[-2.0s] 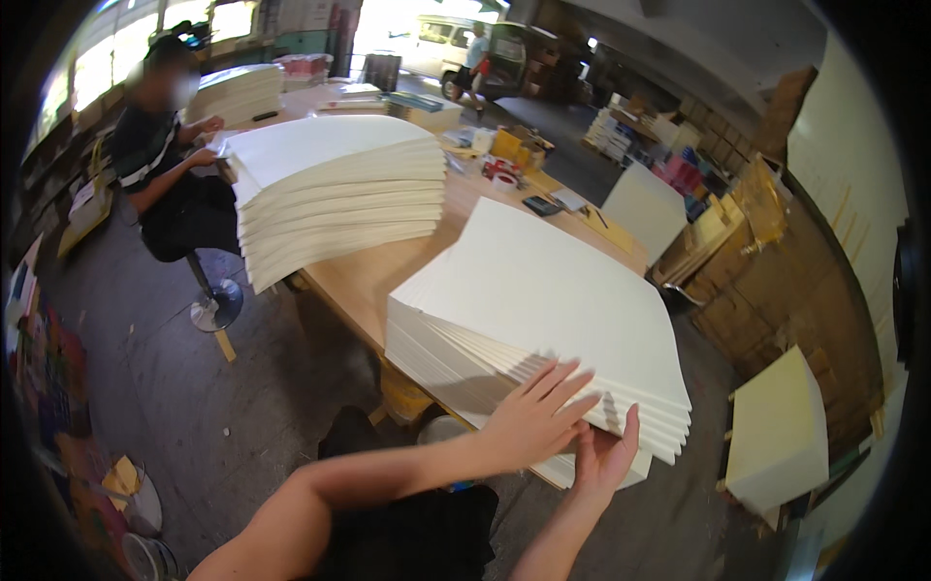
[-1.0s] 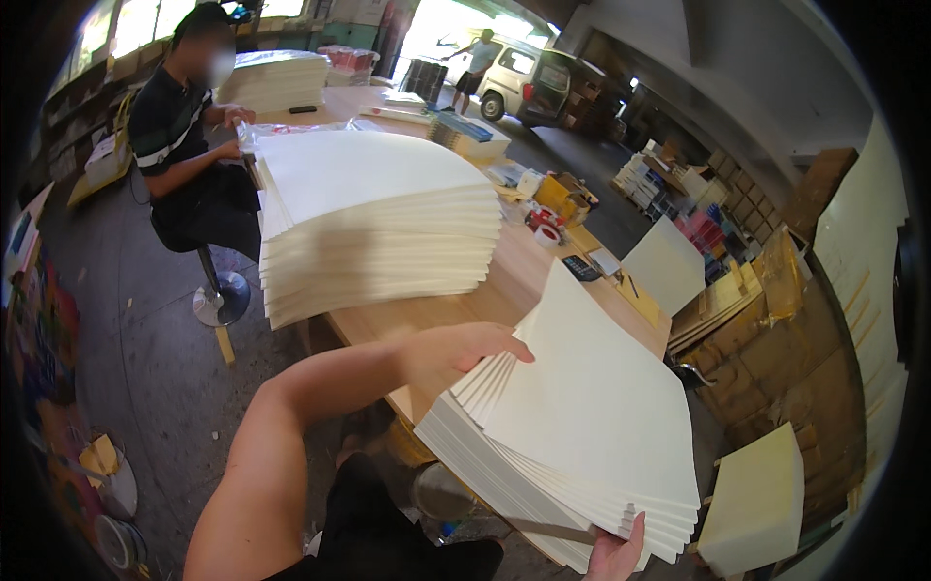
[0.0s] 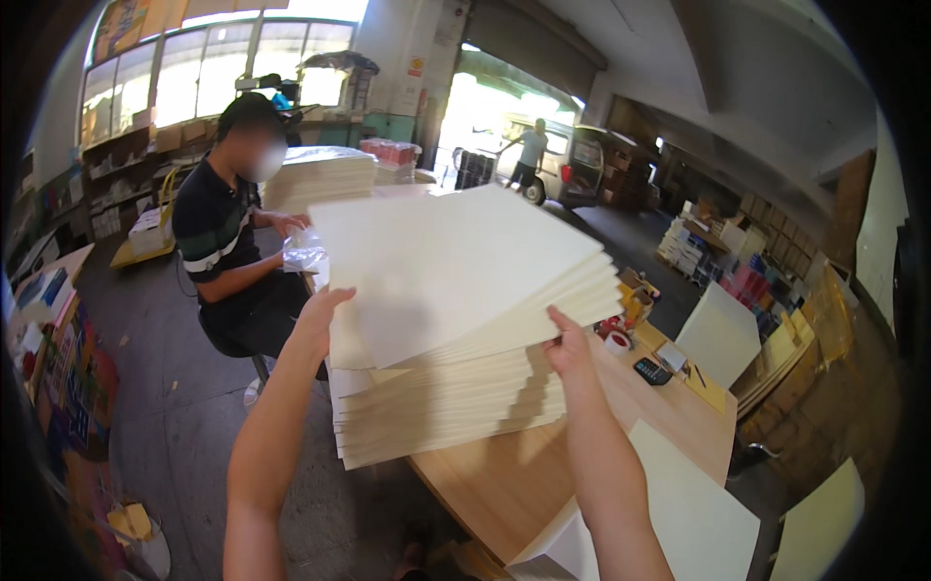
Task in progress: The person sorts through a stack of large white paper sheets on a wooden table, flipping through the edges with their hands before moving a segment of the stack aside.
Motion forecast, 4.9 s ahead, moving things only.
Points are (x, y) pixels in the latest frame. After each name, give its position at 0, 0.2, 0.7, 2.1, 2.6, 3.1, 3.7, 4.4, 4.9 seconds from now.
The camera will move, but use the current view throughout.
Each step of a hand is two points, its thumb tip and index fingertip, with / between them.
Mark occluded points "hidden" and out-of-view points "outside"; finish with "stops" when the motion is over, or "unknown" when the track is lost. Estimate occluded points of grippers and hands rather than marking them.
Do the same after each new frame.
fanned batch of white paper sheets: (451, 269) (442, 297) (443, 280) stops
batch of large white paper sheets: (681, 516) (681, 516) (681, 516) (681, 516) (681, 516) (681, 516) (681, 516) (681, 516) (674, 549)
left hand: (352, 293)/(360, 282) (350, 309)/(359, 308) (277, 329)/(281, 317) (523, 514)/(527, 490) (520, 521)/(524, 500) (535, 511)/(540, 492) (536, 518)/(542, 493) outside outside
right hand: (550, 306)/(549, 303) (533, 335)/(534, 337) (731, 521)/(732, 506) outside outside outside outside outside outside

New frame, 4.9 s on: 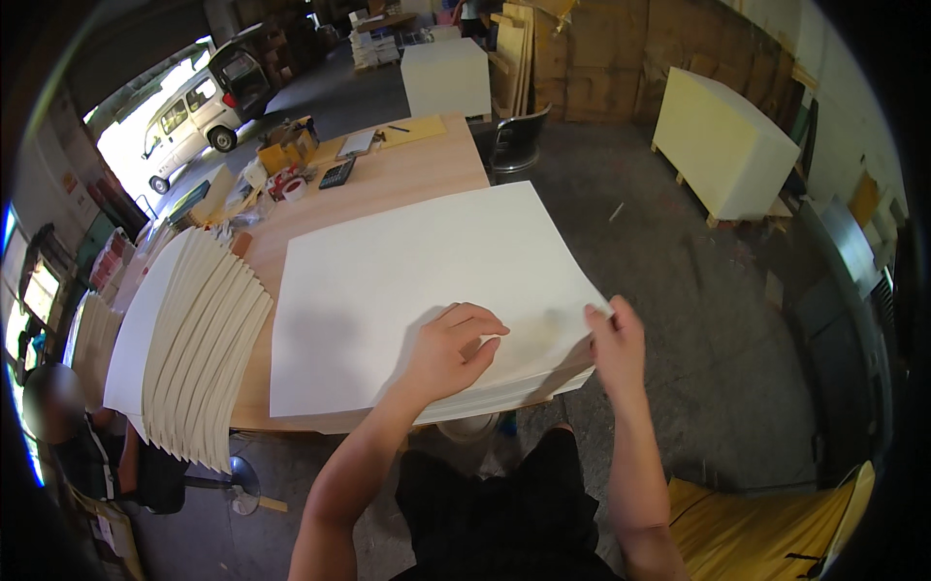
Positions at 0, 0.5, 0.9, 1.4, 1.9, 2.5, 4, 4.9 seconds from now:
left hand: (493, 343)/(502, 333) (503, 377)/(509, 334) (497, 360)/(504, 326) (501, 363)/(504, 325) (501, 364)/(508, 327) (502, 374)/(507, 332) (517, 378)/(522, 335) (510, 359)/(521, 329)
right hand: (578, 307)/(598, 331) (593, 281)/(599, 313) (581, 285)/(583, 314) (582, 288)/(586, 319) (589, 285)/(589, 320) (597, 324)/(603, 340) (589, 290)/(588, 322) (585, 292)/(586, 326)

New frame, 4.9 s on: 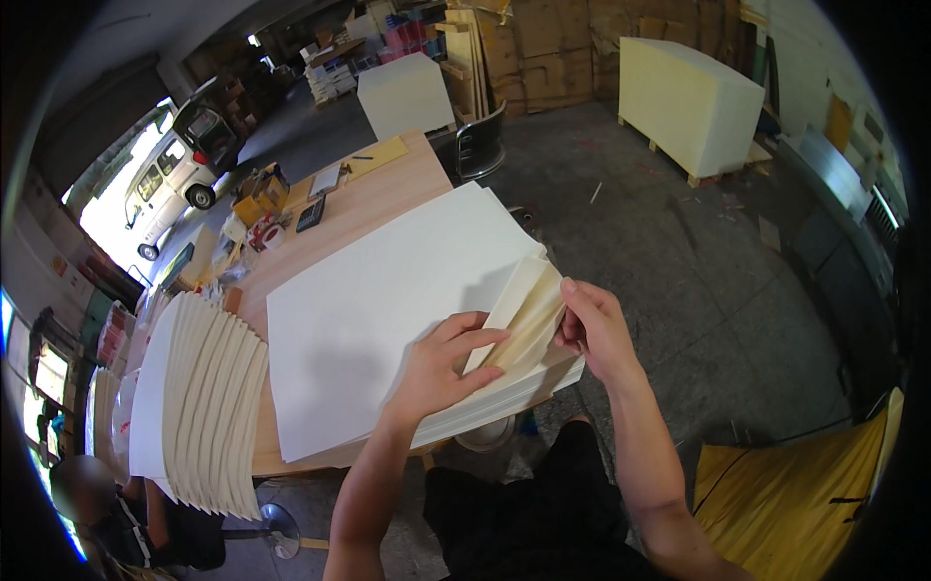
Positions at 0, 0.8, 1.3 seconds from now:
right hand: (559, 286)/(566, 320) (559, 280)/(569, 313) (525, 380)/(529, 361)

